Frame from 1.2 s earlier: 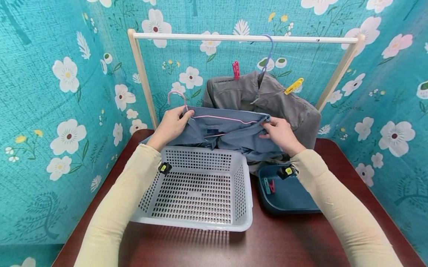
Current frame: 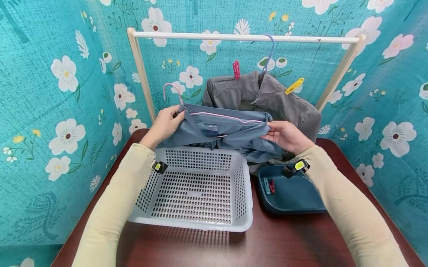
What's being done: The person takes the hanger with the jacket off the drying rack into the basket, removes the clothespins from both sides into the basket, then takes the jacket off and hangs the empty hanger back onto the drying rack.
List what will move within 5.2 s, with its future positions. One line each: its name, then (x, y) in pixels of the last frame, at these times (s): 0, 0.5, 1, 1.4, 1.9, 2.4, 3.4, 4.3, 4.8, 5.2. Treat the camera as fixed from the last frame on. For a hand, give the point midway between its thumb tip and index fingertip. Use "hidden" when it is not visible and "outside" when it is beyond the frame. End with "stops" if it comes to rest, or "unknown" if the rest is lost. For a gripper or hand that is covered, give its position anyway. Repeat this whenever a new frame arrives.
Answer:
blue jacket: (219, 132) (218, 131) (218, 132) (215, 131) (211, 129) (210, 133) (218, 144) stops
pink wire hanger: (197, 120) (195, 119) (196, 119) (196, 115) (199, 113) (202, 116) (210, 129) (212, 131) (213, 131) (218, 132)
left hand: (184, 115) (184, 114) (185, 114) (184, 110) (189, 106) (193, 106) (198, 121) (194, 121) (190, 127) (188, 130)
right hand: (268, 123) (268, 124) (268, 126) (260, 127) (246, 148) (235, 159) (259, 129) (263, 136) (268, 135) (272, 134)

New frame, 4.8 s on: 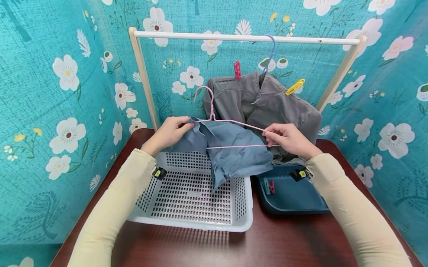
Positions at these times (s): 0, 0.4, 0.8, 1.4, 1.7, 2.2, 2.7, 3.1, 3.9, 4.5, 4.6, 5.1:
blue jacket: (217, 145) (218, 146) (216, 147) (214, 148) (215, 149) (213, 150) (213, 150) (213, 150) (209, 151) (206, 153) stops
pink wire hanger: (214, 131) (218, 132) (224, 131) (231, 130) (236, 130) (241, 130) (245, 130) (249, 130) (242, 118) (235, 116) stops
left hand: (191, 127) (189, 130) (186, 134) (184, 139) (185, 140) (181, 141) (175, 143) (172, 144) (200, 168) (210, 187) (209, 187) (188, 146)
right hand: (269, 136) (273, 135) (279, 135) (287, 133) (292, 133) (296, 134) (300, 134) (305, 134) (296, 130) (287, 129) stops

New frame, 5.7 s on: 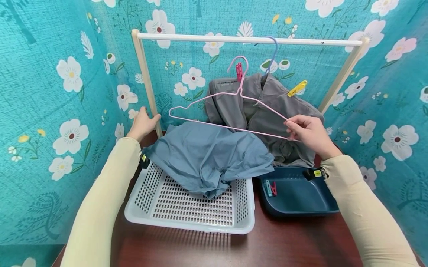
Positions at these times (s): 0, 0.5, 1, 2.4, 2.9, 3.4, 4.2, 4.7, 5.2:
pink wire hanger: (237, 111) (235, 103) (228, 91) (200, 89) (184, 88) (171, 86) (162, 84) stops
left hand: (156, 109) (160, 111) (159, 114) (159, 112) (159, 112) (159, 113) (159, 113) (158, 117) (160, 140)
right hand: (289, 125) (287, 118) (280, 106) (247, 102) (230, 104) (215, 101) (205, 108) (223, 120) (257, 139)

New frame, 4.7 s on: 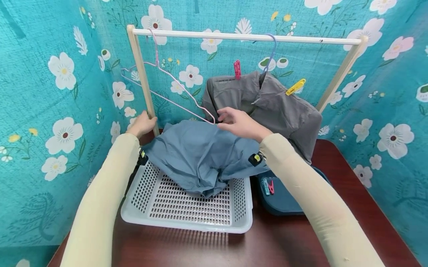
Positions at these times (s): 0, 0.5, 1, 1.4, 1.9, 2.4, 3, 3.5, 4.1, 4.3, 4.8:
left hand: (155, 115) (157, 139) (161, 144) (154, 142) (159, 125) (193, 142) (209, 178) (186, 135) (200, 135) (199, 138) (199, 134)
right hand: (221, 119) (255, 138) (265, 152) (261, 156) (261, 147) (246, 144) (238, 167) (245, 143) (235, 141) stops

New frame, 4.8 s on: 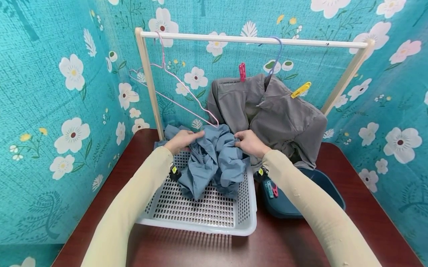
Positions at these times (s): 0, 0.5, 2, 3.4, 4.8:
blue jacket: (213, 158) (213, 151) (205, 172) (204, 171) (199, 178)
left hand: (204, 135) (197, 128) (188, 136) (200, 146) (180, 137)
right hand: (237, 143) (235, 130) (229, 139) (223, 141) (228, 140)

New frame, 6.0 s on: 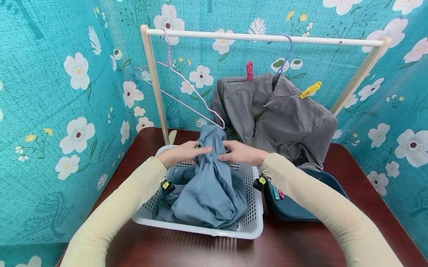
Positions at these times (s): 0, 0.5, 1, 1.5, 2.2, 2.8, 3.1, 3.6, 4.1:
blue jacket: (206, 185) (203, 193) (205, 191) (205, 191) (205, 190) (203, 195) (202, 200) stops
left hand: (212, 146) (206, 176) (206, 148) (211, 148) (210, 141) (201, 165) (198, 183) (201, 176) (200, 187)
right hand: (219, 153) (220, 179) (228, 156) (226, 146) (224, 143) (220, 174) (218, 187) (228, 195) (220, 201)

